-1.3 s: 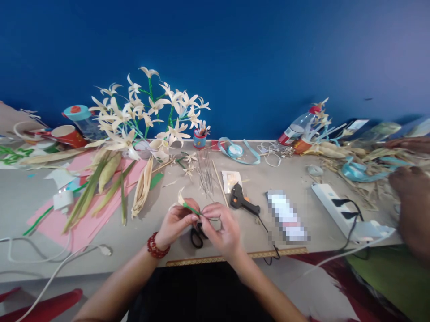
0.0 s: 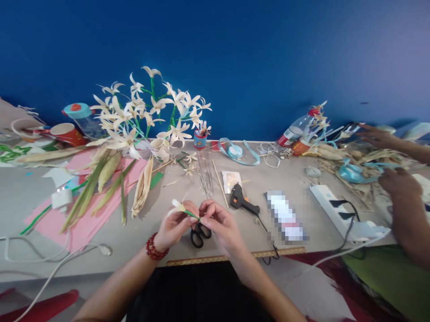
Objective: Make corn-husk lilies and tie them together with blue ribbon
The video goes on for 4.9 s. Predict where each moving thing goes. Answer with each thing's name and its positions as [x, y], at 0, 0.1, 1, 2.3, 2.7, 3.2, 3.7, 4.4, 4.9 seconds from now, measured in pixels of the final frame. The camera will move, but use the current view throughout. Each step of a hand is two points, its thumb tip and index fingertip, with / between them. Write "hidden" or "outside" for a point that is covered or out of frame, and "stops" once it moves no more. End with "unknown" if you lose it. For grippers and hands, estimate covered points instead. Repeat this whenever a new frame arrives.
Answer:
corn-husk lily with short green stem: [183, 209] [184, 209] [184, 207] [185, 209] [180, 216] [188, 239] [175, 206] [173, 194] [173, 194]
thin metal wire: hidden hidden hidden hidden [213, 202] [227, 211] [224, 213] [216, 207] [212, 214]
left hand: [195, 218]/[198, 219] [195, 219]/[198, 219] [195, 217]/[197, 219] [195, 218]/[198, 220] [192, 222]/[197, 223] [201, 232]/[209, 229] [188, 206]/[190, 205] [184, 197]/[184, 195] [186, 198]/[185, 196]
right hand: [203, 219]/[208, 223] [204, 219]/[208, 221] [202, 220]/[203, 220] [203, 219]/[205, 219] [218, 208]/[220, 207] [242, 207]/[242, 202] [229, 214]/[233, 193] [220, 205]/[212, 197] [217, 210]/[215, 212]

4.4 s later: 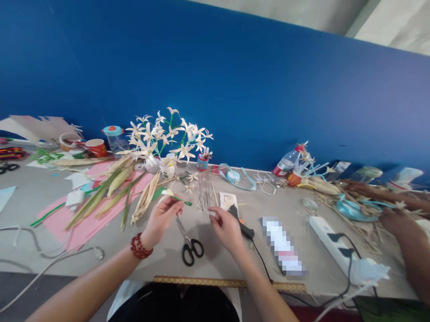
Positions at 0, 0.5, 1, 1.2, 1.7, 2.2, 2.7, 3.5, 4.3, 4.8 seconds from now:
corn-husk lily with short green stem: [174, 198] [174, 199] [168, 227] [168, 236] [159, 236] [162, 236] [163, 235] [173, 236] [179, 226] [177, 237]
black-handled scissors: [188, 242] [188, 242] [188, 243] [192, 241] [199, 243] [195, 239] [196, 238] [208, 220] [215, 221] [213, 228]
left hand: [183, 202]/[183, 201] [185, 203]/[184, 202] [177, 222]/[183, 215] [176, 223]/[183, 226] [171, 223]/[175, 223] [176, 224]/[180, 224] [178, 223]/[180, 223] [184, 234]/[190, 229] [188, 218]/[182, 223] [181, 212]/[178, 213]
right hand: [214, 219]/[208, 210] [211, 224]/[209, 225] [194, 254]/[196, 248] [201, 248]/[202, 246] [200, 262]/[203, 255] [198, 260]/[199, 254] [195, 251]/[202, 253] [189, 233]/[199, 222] [196, 229]/[206, 222] [195, 238]/[203, 228]

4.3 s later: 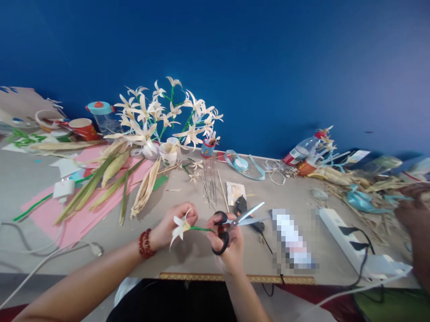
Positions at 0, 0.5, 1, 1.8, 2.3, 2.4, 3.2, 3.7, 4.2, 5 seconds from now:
corn-husk lily with short green stem: [187, 227] [184, 240] [181, 241] [183, 237] [184, 237] [184, 237] [183, 237] [185, 232] [186, 229] [188, 228]
black-handled scissors: [232, 224] [230, 233] [226, 234] [226, 230] [227, 229] [227, 229] [226, 229] [226, 225] [222, 217] [223, 215]
left hand: [197, 218]/[189, 223] [189, 213]/[185, 213] [183, 216]/[180, 213] [183, 213]/[180, 211] [184, 207]/[185, 209] [186, 205]/[184, 209] [188, 210]/[186, 209] [193, 212]/[191, 213] [192, 205]/[192, 211] [196, 208]/[194, 205]
right hand: [207, 231]/[218, 222] [205, 240]/[215, 229] [202, 241]/[211, 229] [205, 237]/[213, 226] [205, 236]/[213, 225] [205, 236]/[213, 225] [205, 237]/[212, 225] [207, 231]/[214, 221] [207, 225]/[212, 214] [207, 223]/[212, 214]

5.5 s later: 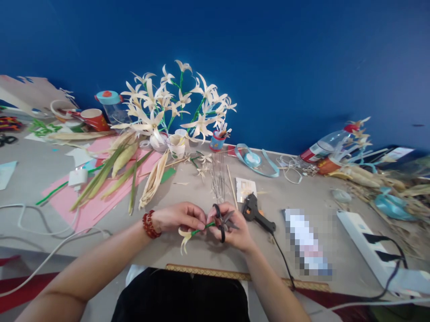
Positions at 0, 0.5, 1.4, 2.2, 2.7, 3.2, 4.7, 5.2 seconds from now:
corn-husk lily with short green stem: [191, 234] [200, 224] [197, 227] [204, 230] [208, 230] [209, 229] [210, 227] [210, 225]
black-handled scissors: [222, 222] [222, 211] [230, 225] [225, 228] [221, 229] [219, 227] stops
left hand: [205, 228]/[204, 228] [205, 214]/[202, 210] [206, 213]/[204, 211] [206, 212]/[203, 211] [207, 213]/[204, 211] [206, 214]/[201, 210] [202, 207]/[199, 207] [202, 206]/[198, 206]
right hand: [211, 227]/[212, 216] [215, 214]/[216, 208] [225, 231]/[227, 228] [222, 237]/[226, 235] [226, 240]/[224, 233] [226, 238]/[225, 233] [226, 235]/[230, 234] [225, 232]/[229, 233]

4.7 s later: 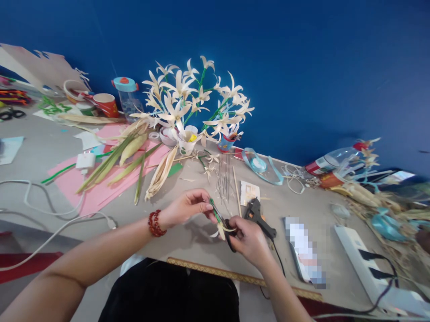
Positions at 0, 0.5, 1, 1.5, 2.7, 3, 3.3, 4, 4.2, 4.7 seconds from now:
right hand: [229, 235]/[234, 234] [229, 233]/[233, 234] [228, 234]/[233, 232] [225, 233]/[232, 233] [231, 233]/[236, 232] [233, 233]/[235, 230] [233, 232]/[234, 228] [231, 230]/[233, 226] stops

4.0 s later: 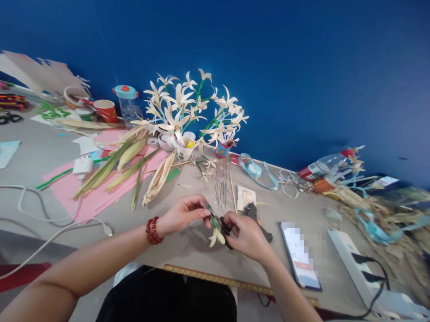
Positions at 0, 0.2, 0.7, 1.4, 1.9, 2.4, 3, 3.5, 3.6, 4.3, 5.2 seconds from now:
corn-husk lily with short green stem: [216, 230] [216, 230] [216, 228] [216, 228] [214, 226] [208, 220] [210, 207] [223, 211] [228, 206] [229, 199] [225, 199]
black-handled scissors: [222, 226] [222, 226] [222, 224] [222, 224] [230, 217] [223, 220] [222, 227] stops
left hand: [211, 212]/[211, 212] [212, 212]/[211, 212] [212, 211]/[209, 212] [211, 212]/[208, 212] [210, 208]/[205, 209] [205, 200]/[205, 197] [201, 196]/[203, 194] [205, 202]/[205, 201] [207, 203]/[206, 202] [214, 209]/[209, 212] [213, 210]/[214, 213]
right hand: [228, 235]/[230, 231] [226, 236]/[230, 232] [224, 233]/[228, 229] [221, 232]/[228, 230] [224, 225]/[229, 222] [229, 226]/[233, 220] [223, 225]/[223, 221] [210, 207]/[211, 206] [213, 206]/[213, 205] [216, 207]/[215, 208] [214, 206]/[216, 210]

